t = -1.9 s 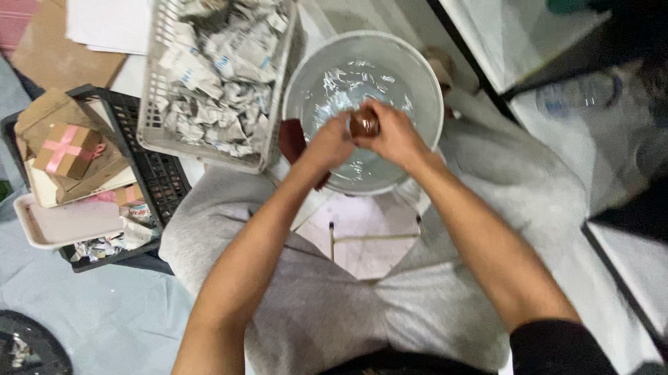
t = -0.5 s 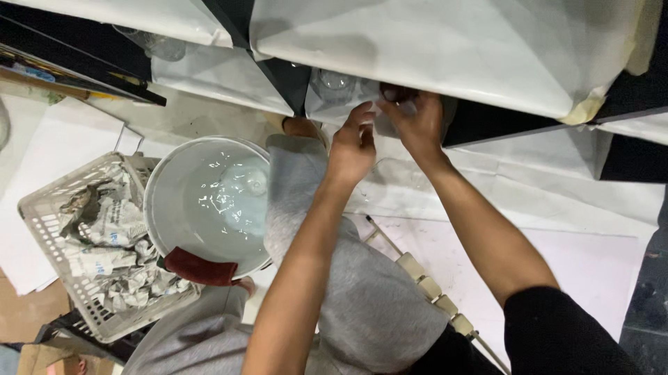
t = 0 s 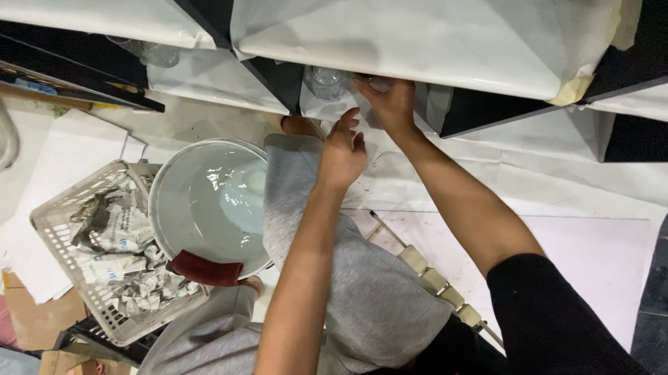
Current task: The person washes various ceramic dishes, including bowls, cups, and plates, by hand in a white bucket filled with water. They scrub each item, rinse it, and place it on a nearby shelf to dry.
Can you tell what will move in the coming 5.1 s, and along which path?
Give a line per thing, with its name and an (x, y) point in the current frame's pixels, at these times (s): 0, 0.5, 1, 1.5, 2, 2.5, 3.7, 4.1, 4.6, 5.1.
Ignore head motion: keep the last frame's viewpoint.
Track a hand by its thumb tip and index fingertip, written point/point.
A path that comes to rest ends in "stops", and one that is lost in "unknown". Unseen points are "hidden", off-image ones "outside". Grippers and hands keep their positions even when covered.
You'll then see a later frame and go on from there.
stack of blue-and-white ceramic dishes: hidden hidden hidden hidden hidden hidden (589, 175) (378, 269) (206, 236) (205, 220)
left hand: (356, 137)/(353, 109) (368, 163)/(371, 151) (379, 175)/(390, 156) (474, 135)/(449, 116) (454, 105)/(433, 100) (461, 118)/(442, 114) (537, 196)/(504, 143) (384, 266)/(337, 196) (220, 233)/(214, 212) (217, 215)/(218, 202)
right hand: (354, 85)/(368, 71) (398, 169)/(410, 169) (411, 199)/(415, 185) (491, 127)/(483, 123) (519, 72)/(509, 66) (546, 78)/(533, 72) (554, 177)/(560, 146) (410, 232)/(416, 163) (230, 212)/(242, 187) (225, 206)/(237, 186)

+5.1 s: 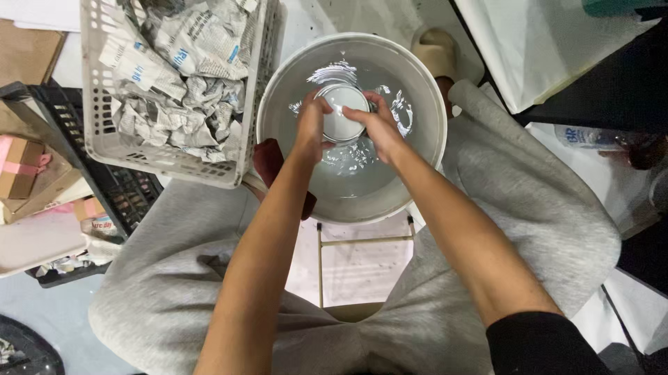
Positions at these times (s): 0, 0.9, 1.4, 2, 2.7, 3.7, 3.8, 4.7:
stack of blue-and-white ceramic dishes: (340, 112) (324, 113) (325, 116) (323, 115) (327, 115) (316, 114) stops
white mug with yellow cartoon: (543, 201) (543, 201) (543, 201) (543, 201) (370, 121) (340, 112) (344, 125) (333, 156)
left hand: (327, 108)/(322, 88) (322, 122)/(313, 119) (324, 131)/(312, 127) (330, 131)/(317, 127) (334, 132)/(320, 127) (348, 126)/(342, 114) (350, 120)/(339, 117) (344, 118)/(343, 106)
right hand: (347, 110)/(361, 94) (336, 124)/(340, 128) (330, 142)/(339, 129) (335, 144)/(345, 116) (355, 153)/(370, 146) (358, 151)/(365, 135) (364, 150)/(364, 135) (350, 164)/(350, 151)

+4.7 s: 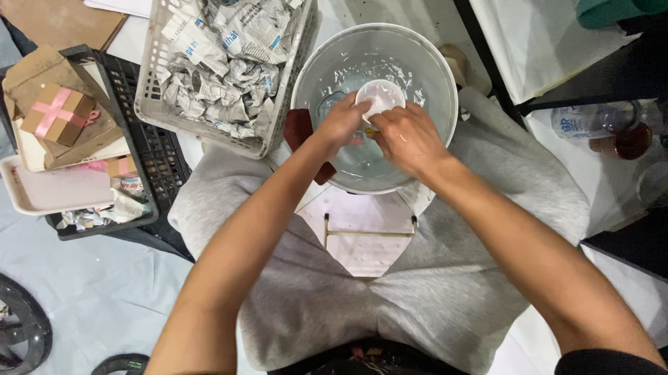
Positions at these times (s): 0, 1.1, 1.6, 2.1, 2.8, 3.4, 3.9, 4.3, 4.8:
white mug with yellow cartoon: (380, 102) (348, 102) (368, 110) (367, 115) (363, 123) (380, 103) (378, 108) (370, 107) (364, 81)
left hand: (369, 101)/(366, 94) (332, 84)/(351, 84) (353, 83)/(368, 89) (347, 87)/(368, 112) (342, 95)/(356, 104) (386, 119)/(375, 63) (381, 103)/(380, 76) (370, 89)/(373, 79) (328, 67)/(356, 64)
right hand: (373, 136)/(374, 125) (352, 105)/(346, 97) (385, 68)/(371, 84) (370, 86)/(365, 90) (355, 86)/(356, 109) (395, 73)/(380, 83) (394, 79)/(378, 86) (390, 68)/(372, 93) (359, 81)/(358, 73)

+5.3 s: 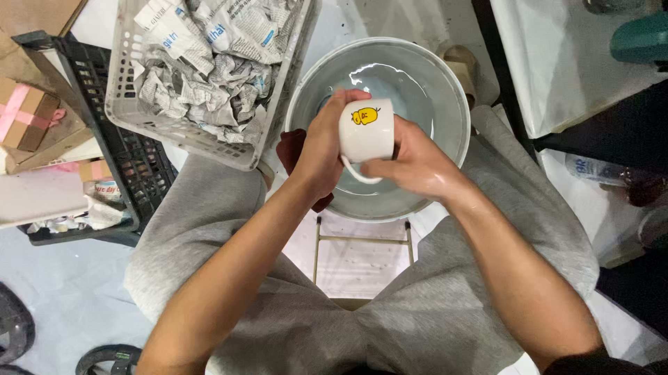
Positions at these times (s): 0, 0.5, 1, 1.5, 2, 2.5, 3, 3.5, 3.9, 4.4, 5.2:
white mug with yellow cartoon: (366, 132) (372, 140) (363, 140) (368, 147) (365, 154) (370, 149) (371, 148) (382, 141) (386, 140) (392, 127) (379, 136)
left hand: (335, 92)/(362, 99) (350, 101)/(370, 111) (342, 112)/(368, 125) (370, 132)/(366, 133) (364, 126)/(347, 133) (380, 121)/(368, 135) (366, 139)/(362, 139) (382, 148)/(377, 136) (386, 140)/(381, 136) (382, 129)/(366, 110) (374, 107)/(364, 121)
right hand: (365, 172)/(353, 129) (362, 165)/(353, 145) (366, 156)/(372, 150) (363, 157)/(369, 138) (367, 175)/(365, 160) (370, 144)/(377, 133) (374, 150)/(371, 143) (382, 113)/(381, 122) (392, 102)/(387, 114) (403, 101)/(388, 107) (386, 110)/(379, 119)

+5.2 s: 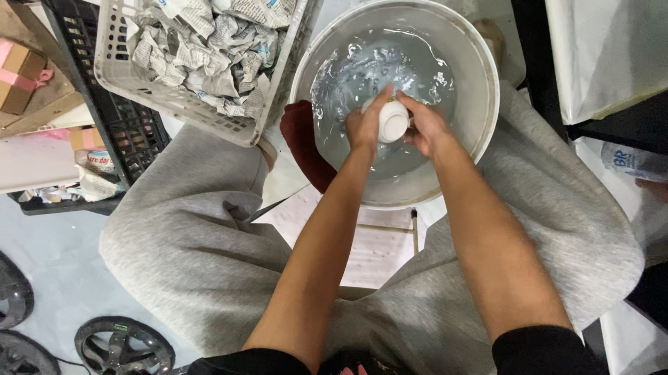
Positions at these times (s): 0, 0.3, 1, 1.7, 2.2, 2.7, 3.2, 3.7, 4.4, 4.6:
white mug with yellow cartoon: (392, 121) (387, 113) (380, 120) (392, 114) (402, 111) (407, 100) (417, 101) (428, 98) (420, 91) (440, 99)
left hand: (390, 88)/(377, 105) (395, 99)/(371, 105) (369, 100)/(378, 110) (380, 107)/(378, 114) (388, 116)/(411, 110) (388, 97)/(425, 93) (382, 112)/(378, 106) (376, 128)/(373, 98) (380, 109)/(397, 94) (384, 104)/(397, 105)
right hand: (401, 94)/(393, 103) (402, 95)/(403, 101) (377, 139)/(375, 117) (382, 150)/(380, 129) (393, 140)/(415, 86) (397, 156)/(407, 100) (401, 127)/(431, 75) (404, 124)/(438, 84) (396, 115)/(433, 65) (428, 131)/(464, 69)

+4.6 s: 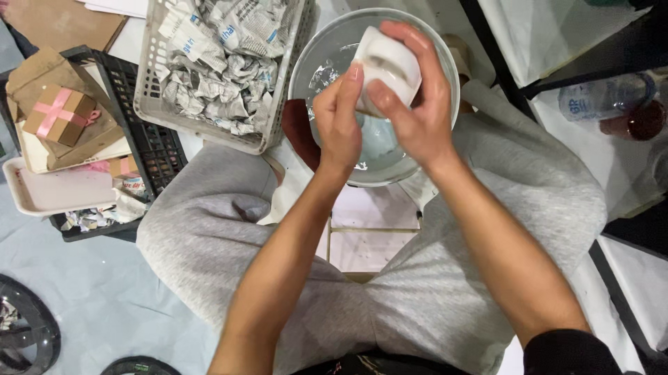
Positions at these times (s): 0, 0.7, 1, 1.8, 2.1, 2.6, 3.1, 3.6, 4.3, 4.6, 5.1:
white mug with yellow cartoon: (385, 71) (390, 76) (391, 68) (379, 139) (444, 104) outside outside (660, 227) outside stops
left hand: (348, 84)/(362, 88) (358, 82)/(372, 98) (351, 74)/(367, 92) (357, 104)/(356, 132) (395, 85)/(407, 103) (618, 188)/(629, 165) (578, 225)/(608, 192) (566, 220)/(603, 180) (482, 226)/(486, 228) (561, 248)/(587, 246) (394, 106)/(404, 94)
right hand: (374, 89)/(393, 43) (377, 83)/(388, 67) (374, 83)/(392, 59) (369, 113)/(360, 123) (412, 95)/(427, 78) (615, 207)/outside (662, 188)/(666, 188) (632, 185)/(620, 188) (503, 260)/(512, 273) (519, 265)/(536, 253) (431, 145)/(432, 125)

